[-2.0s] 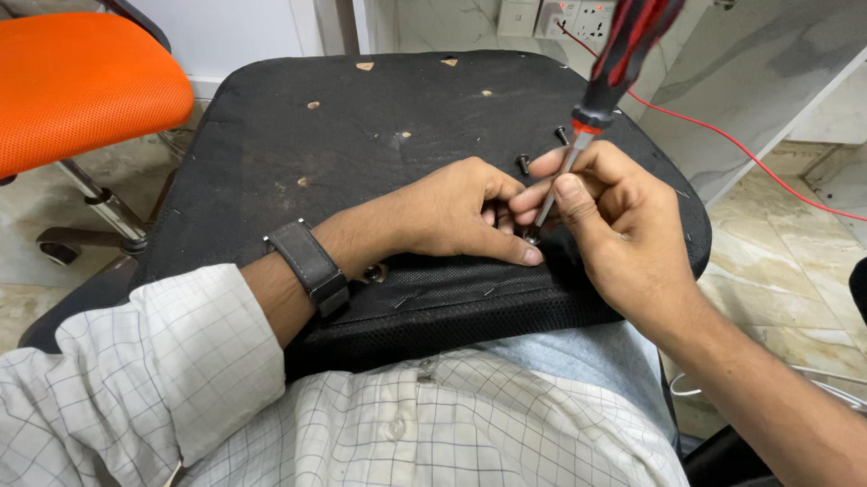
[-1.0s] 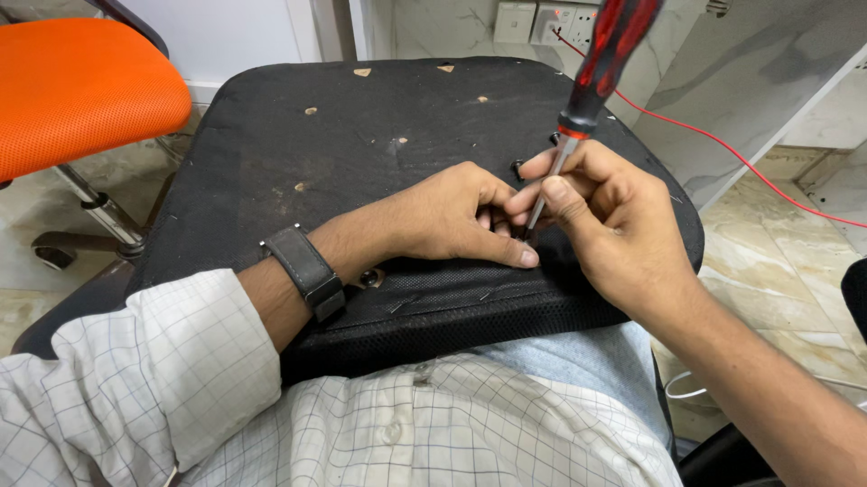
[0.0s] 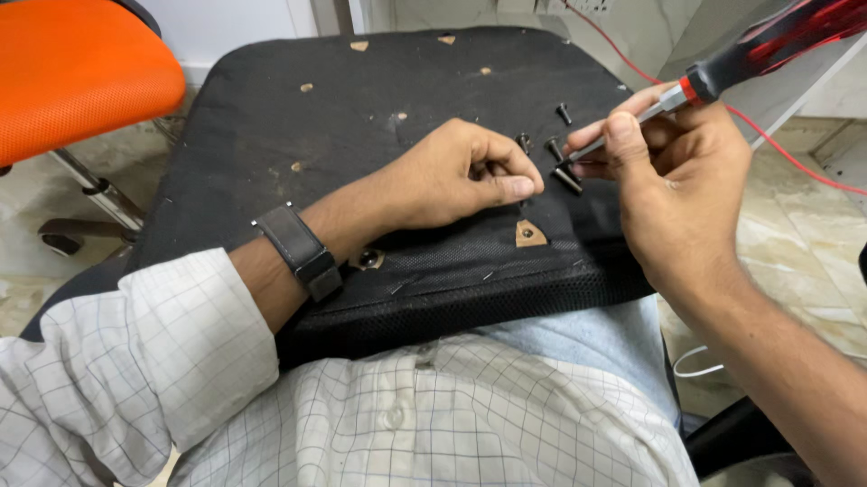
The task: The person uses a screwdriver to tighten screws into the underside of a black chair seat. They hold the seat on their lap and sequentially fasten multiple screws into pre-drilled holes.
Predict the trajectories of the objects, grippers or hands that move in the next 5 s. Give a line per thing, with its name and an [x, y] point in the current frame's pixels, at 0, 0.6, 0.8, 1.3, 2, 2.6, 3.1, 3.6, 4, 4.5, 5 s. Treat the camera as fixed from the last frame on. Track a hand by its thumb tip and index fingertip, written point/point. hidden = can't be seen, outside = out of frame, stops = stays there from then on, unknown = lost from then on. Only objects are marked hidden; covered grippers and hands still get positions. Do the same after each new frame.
red and black screwdriver: [688, 91] [672, 89] [671, 88] [653, 98] [621, 108] [632, 98] [636, 99] [621, 102] [595, 99] [601, 99] [605, 118]
dark metal screw: [523, 204] [528, 223] [528, 225] [537, 215] [544, 212] [550, 209] [547, 207] hidden hidden hidden hidden
left hand: [531, 191]/[539, 188] [538, 212]/[539, 210] [538, 220]/[538, 220] [541, 240]/[519, 223] [542, 229]/[511, 223] [547, 224]/[526, 233] [546, 225]/[526, 226] [547, 228]/[529, 227] [544, 227]/[523, 221] stops
right hand: [618, 109]/[618, 114] [608, 101]/[609, 109] [609, 101]/[608, 109] [592, 137]/[584, 143] [570, 146]/[571, 146] [574, 140]/[576, 142] [580, 138]/[582, 140] [576, 155]/[546, 166] [565, 158]/[536, 163] [550, 175]/[546, 173] [554, 180]/[556, 175]

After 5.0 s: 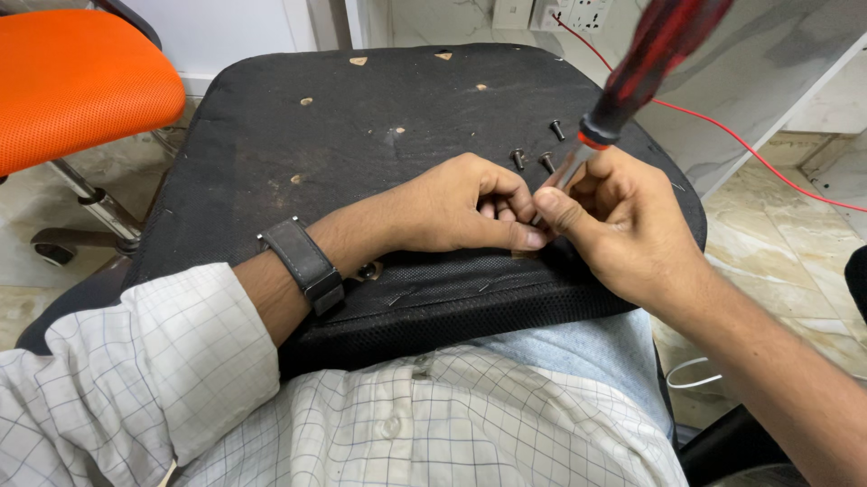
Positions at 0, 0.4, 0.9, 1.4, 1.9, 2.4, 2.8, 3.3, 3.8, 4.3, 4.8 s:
red and black screwdriver: [592, 141] [575, 123] [581, 125] [582, 130] [601, 128] [580, 127] [581, 126] [592, 131] [586, 139] [581, 127] [583, 130]
right hand: [546, 198]/[548, 193] [553, 177]/[540, 170] [549, 174]/[545, 172] [546, 180]/[546, 166] [563, 166]/[549, 175] [551, 181]/[534, 181] [542, 178]/[532, 185] [538, 185]/[551, 186] [540, 181]/[544, 186] [546, 173]/[534, 185] [539, 180]/[531, 191]

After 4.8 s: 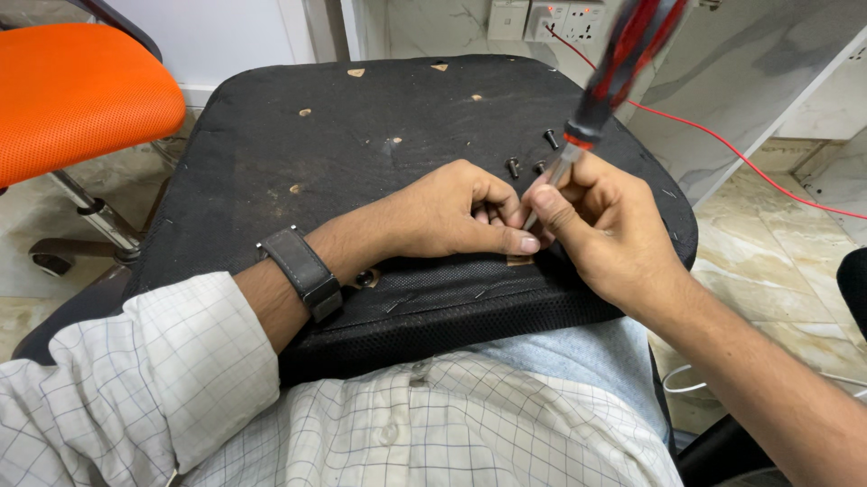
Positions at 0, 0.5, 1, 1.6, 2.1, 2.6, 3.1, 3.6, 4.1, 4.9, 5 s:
red and black screwdriver: [577, 142] [570, 145] [571, 141] [575, 146] [569, 149] [570, 142] [561, 139] [565, 137] [556, 155] [570, 150] [578, 162]
right hand: [535, 190]/[527, 201] [542, 187]/[524, 214] [551, 182]/[528, 191] [544, 188]/[531, 200] [538, 194]/[530, 205] [545, 187]/[523, 200] [534, 196]/[523, 200] [531, 197]/[525, 203] [527, 206]/[523, 211] [536, 194]/[535, 206] [533, 201]/[541, 204]

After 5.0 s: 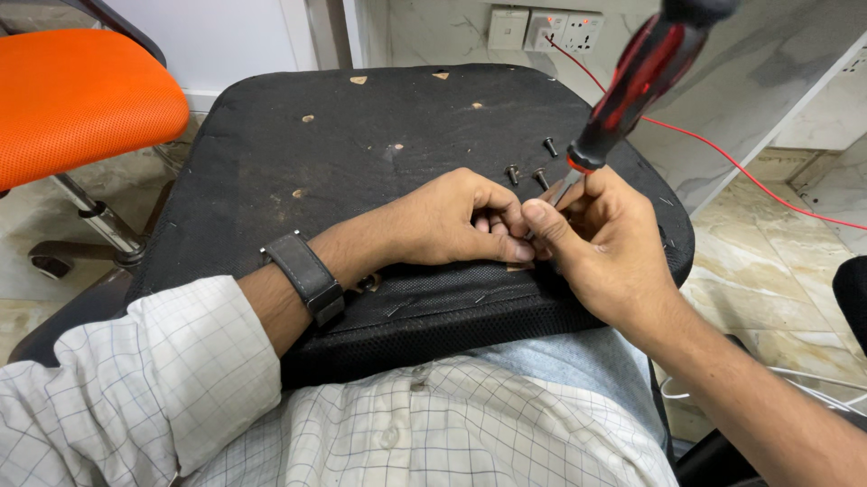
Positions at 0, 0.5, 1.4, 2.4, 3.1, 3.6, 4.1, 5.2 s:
red and black screwdriver: [580, 166] [552, 157] [565, 148] [583, 156] [573, 156] [560, 164] [568, 155] [556, 147]
right hand: [535, 205]/[543, 208] [529, 196]/[535, 207] [540, 181]/[525, 183] [546, 189]/[536, 191] [531, 204]/[538, 199] [526, 209]/[533, 214] [540, 201]/[513, 206] [534, 209]/[517, 213]

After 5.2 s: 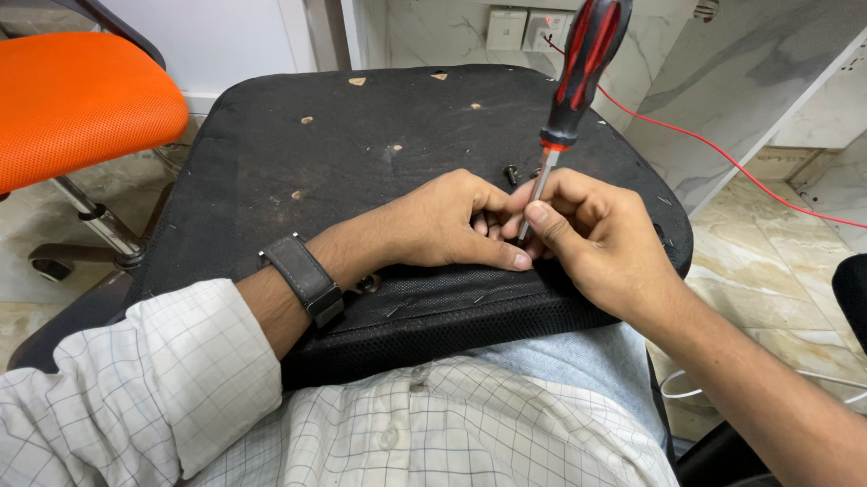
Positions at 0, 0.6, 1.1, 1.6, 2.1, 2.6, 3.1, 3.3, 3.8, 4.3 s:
red and black screwdriver: [554, 146] [560, 151] [557, 149] [565, 154] [576, 161] [563, 161] [557, 156] [564, 155] [566, 156] [568, 168]
right hand: [532, 207]/[516, 212] [529, 208]/[520, 214] [533, 206]/[526, 217] [541, 203]/[520, 213] [540, 204]/[516, 198] [538, 203]/[518, 211] [534, 214]/[527, 211] [538, 197]/[524, 209] [543, 199]/[520, 198] [527, 212]/[540, 216]

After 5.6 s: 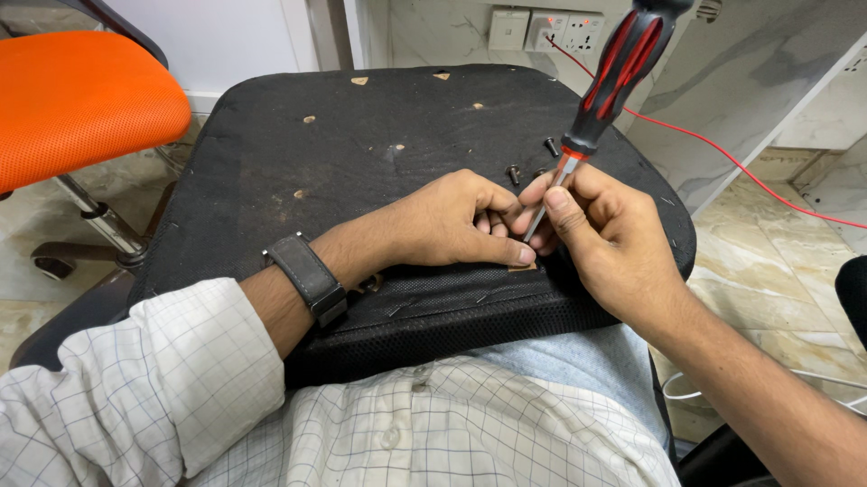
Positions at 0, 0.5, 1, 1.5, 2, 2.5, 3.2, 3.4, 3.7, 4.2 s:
red and black screwdriver: [573, 154] [574, 157] [581, 155] [567, 157] [542, 152] [574, 157] [563, 160] [565, 171] [558, 156] [566, 156]
right hand: [552, 190]/[528, 199] [549, 197]/[537, 209] [552, 191]/[531, 207] [537, 206]/[520, 207] [537, 212]/[517, 206] [547, 195]/[515, 197] [534, 208]/[519, 214] [528, 219]/[537, 224] [539, 204]/[522, 217] [554, 195]/[520, 190]

